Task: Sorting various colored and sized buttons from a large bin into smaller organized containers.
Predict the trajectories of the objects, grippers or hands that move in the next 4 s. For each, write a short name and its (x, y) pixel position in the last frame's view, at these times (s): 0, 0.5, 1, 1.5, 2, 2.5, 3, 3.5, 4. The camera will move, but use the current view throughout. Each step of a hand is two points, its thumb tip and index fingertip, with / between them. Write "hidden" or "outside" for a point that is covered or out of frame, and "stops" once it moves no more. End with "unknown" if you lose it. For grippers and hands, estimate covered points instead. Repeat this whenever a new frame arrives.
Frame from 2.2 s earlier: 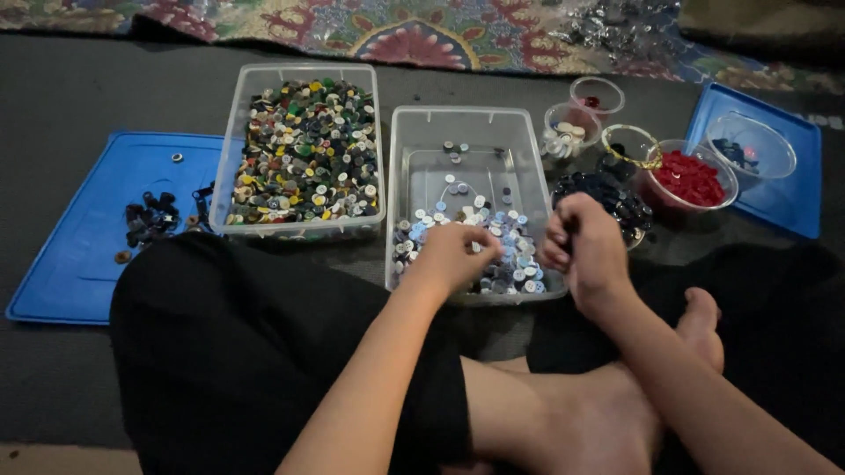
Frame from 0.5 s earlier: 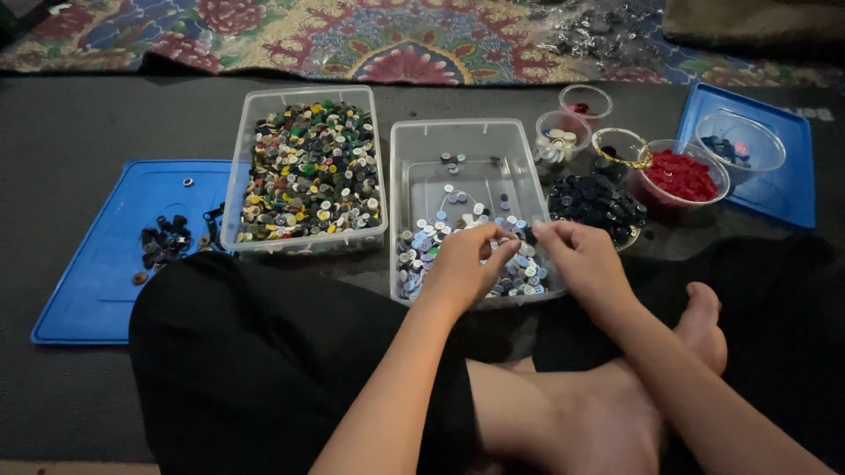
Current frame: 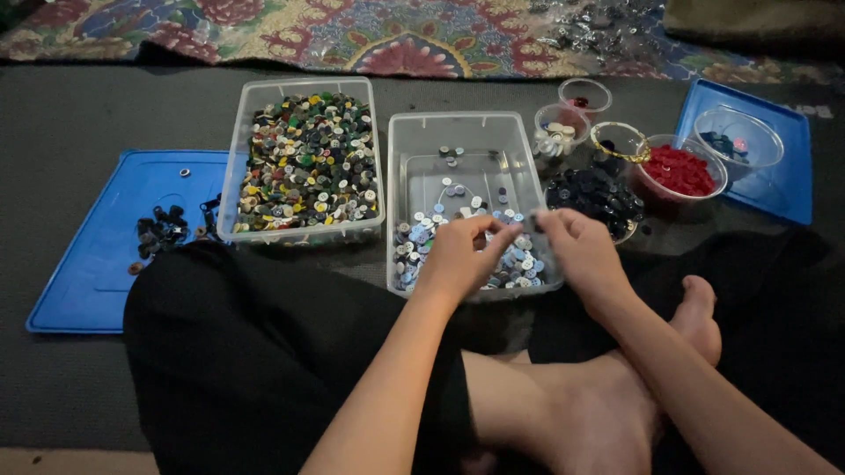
handful of dark buttons: (535, 222) (671, 194) (665, 188) hidden hidden hidden hidden hidden hidden
left hand: (512, 228)/(510, 238) (486, 199)/(496, 191) (575, 135)/(576, 136) (625, 115)/(603, 123) (487, 166)/(490, 169) (455, 268)/(432, 241) (466, 263)/(447, 243) (441, 226)/(445, 222) (434, 226)/(440, 219)
right hand: (544, 215)/(538, 237) (677, 172)/(672, 172) (687, 156)/(677, 159) (705, 138)/(694, 143) (698, 148)/(688, 134) (478, 264)/(483, 249) (483, 276)/(486, 244) (509, 230)/(496, 215) (509, 238)/(497, 218)

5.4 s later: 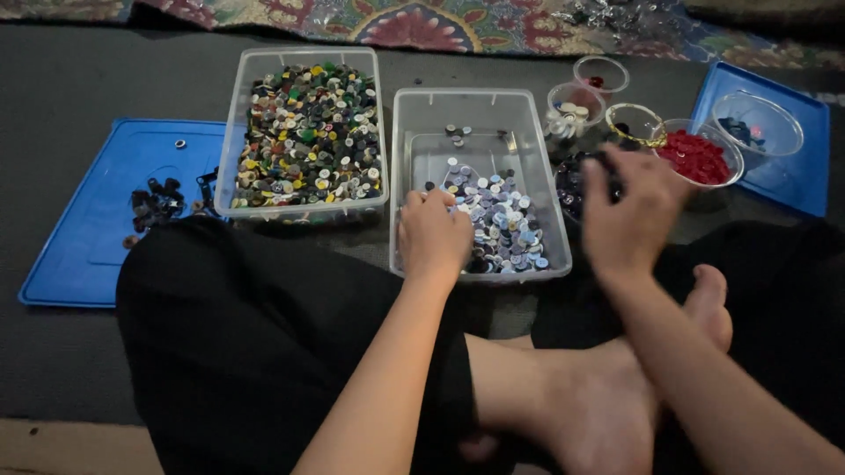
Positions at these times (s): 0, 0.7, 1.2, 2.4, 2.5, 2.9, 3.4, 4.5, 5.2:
left hand: (456, 217)/(453, 209) (458, 224)/(461, 214) (488, 251)/(483, 247) (476, 178)/(471, 223) (479, 179)/(475, 224) (483, 186)/(475, 217) (476, 198)/(479, 204) (462, 223)/(470, 214) (467, 255)/(471, 256)
right hand: (587, 166)/(597, 151) (514, 220)/(510, 208) (509, 242)/(508, 233) (525, 193)/(531, 167) (521, 196)/(529, 173) (500, 211)/(503, 202) (576, 170)/(579, 164) (498, 253)/(492, 250) (494, 258)/(490, 256)

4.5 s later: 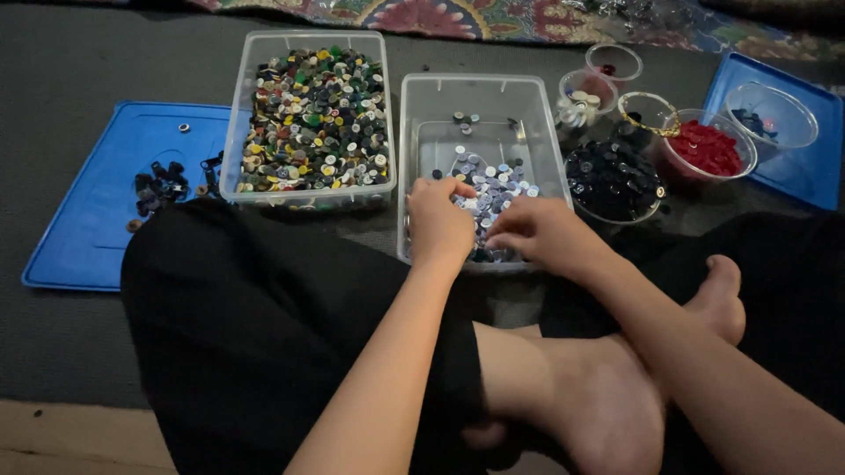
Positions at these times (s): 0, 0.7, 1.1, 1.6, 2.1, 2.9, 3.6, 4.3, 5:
left hand: (463, 214)/(471, 205) (467, 246)/(471, 247) (476, 240)/(471, 225) (473, 241)/(464, 231) (471, 244)/(450, 219) (447, 205)/(448, 187) (452, 207)/(451, 205) (470, 182)/(475, 201) (471, 217)/(474, 209)
right hand: (499, 244)/(492, 241) (494, 249)/(491, 247) (533, 186)/(531, 180) (644, 162)/(642, 170) (575, 176)/(570, 169) (518, 193)/(519, 177) (510, 205)/(495, 193) (507, 187)/(506, 184) (596, 162)/(603, 147)

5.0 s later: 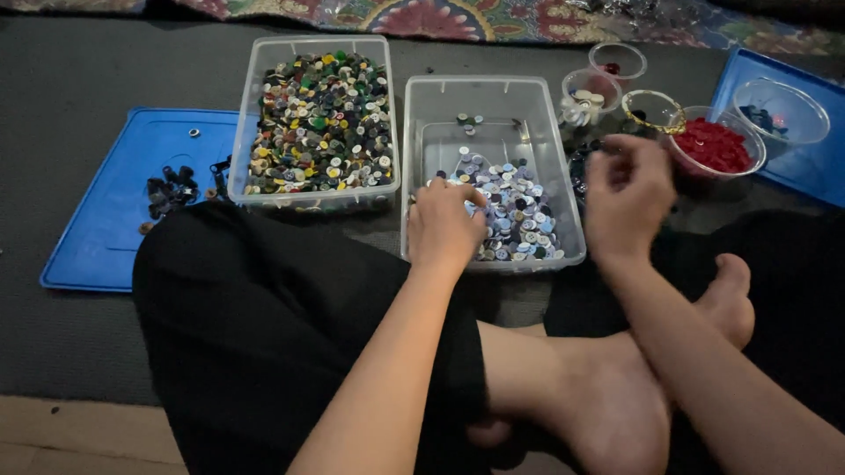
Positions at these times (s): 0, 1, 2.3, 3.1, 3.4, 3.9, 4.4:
left hand: (476, 217)/(478, 209) (491, 204)/(488, 200) (499, 221)/(495, 206) (456, 214)/(458, 202) (455, 208)/(453, 194) (463, 212)/(465, 194) (473, 245)/(475, 235)
right hand: (600, 160)/(607, 146) (520, 208)/(523, 206) (642, 152)/(650, 138) (512, 214)/(509, 209) (534, 182)/(525, 172) (520, 189)/(523, 183) (506, 240)/(501, 234)

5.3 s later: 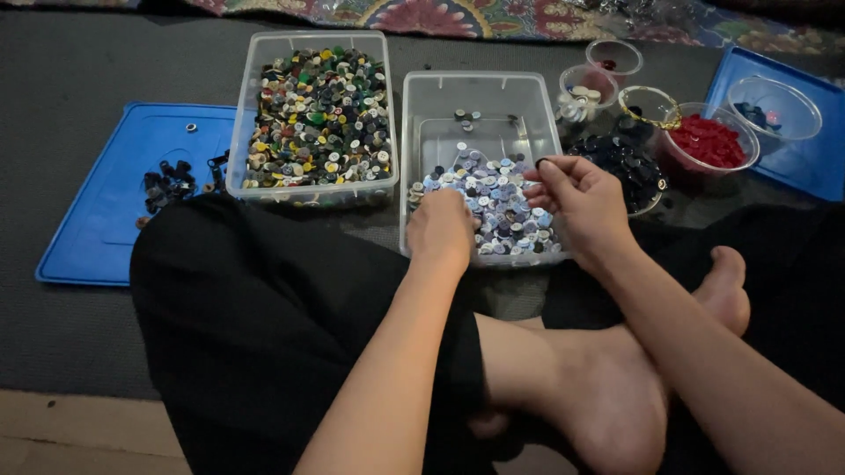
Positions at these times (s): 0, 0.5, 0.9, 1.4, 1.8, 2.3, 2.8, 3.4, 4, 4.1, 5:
small black button: (543, 164) (520, 180) hidden hidden hidden hidden hidden hidden hidden hidden hidden
left hand: (470, 220)/(462, 227) (486, 181)/(478, 187) (480, 189)/(482, 196) (473, 199)/(472, 201) (473, 210)/(475, 211) (473, 210)/(474, 214) (462, 210)/(468, 207) (471, 216)/(473, 199) (452, 205)/(463, 207) (459, 202)/(468, 209) (470, 180)/(476, 190)
right hand: (546, 164)/(540, 161) (533, 168)/(521, 183) (494, 202)/(498, 193) (536, 173)/(529, 174) (647, 137)/(636, 119) (644, 138)/(626, 110) (663, 115)/(651, 91) (510, 239)/(506, 224) (512, 236)/(506, 228) (510, 237)/(504, 228) (501, 195)/(503, 194)

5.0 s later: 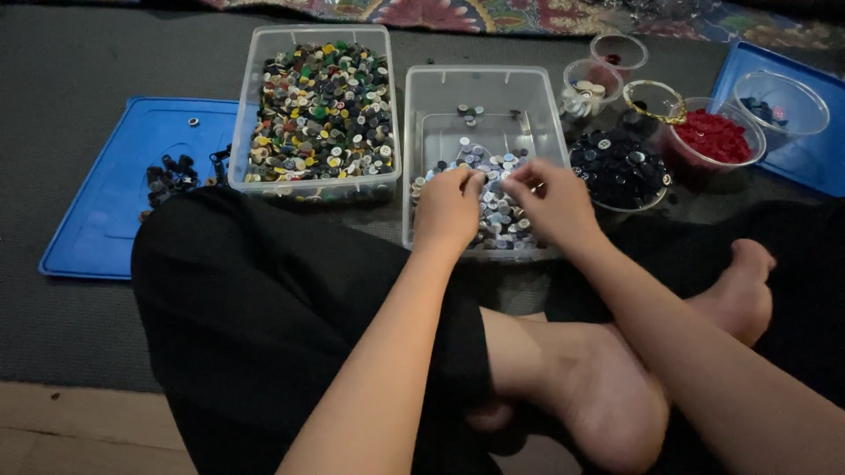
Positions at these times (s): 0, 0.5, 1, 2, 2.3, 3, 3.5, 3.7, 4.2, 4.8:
left hand: (475, 174)/(481, 184) (494, 169)/(496, 178) (486, 174)/(490, 172) (479, 193)/(485, 181) (490, 217)/(498, 208) (471, 193)/(466, 178) (459, 192)/(461, 182) (462, 183)/(461, 188) (464, 200)/(460, 203) (483, 175)/(484, 175)
right hand: (506, 189)/(508, 189) (509, 172)/(510, 175) (520, 173)/(511, 165) (647, 137)/(648, 127) (589, 146)/(592, 128) (511, 184)/(510, 175) (509, 206)/(503, 186) (490, 222)/(485, 206) (497, 200)/(498, 208) (511, 165)/(503, 176)

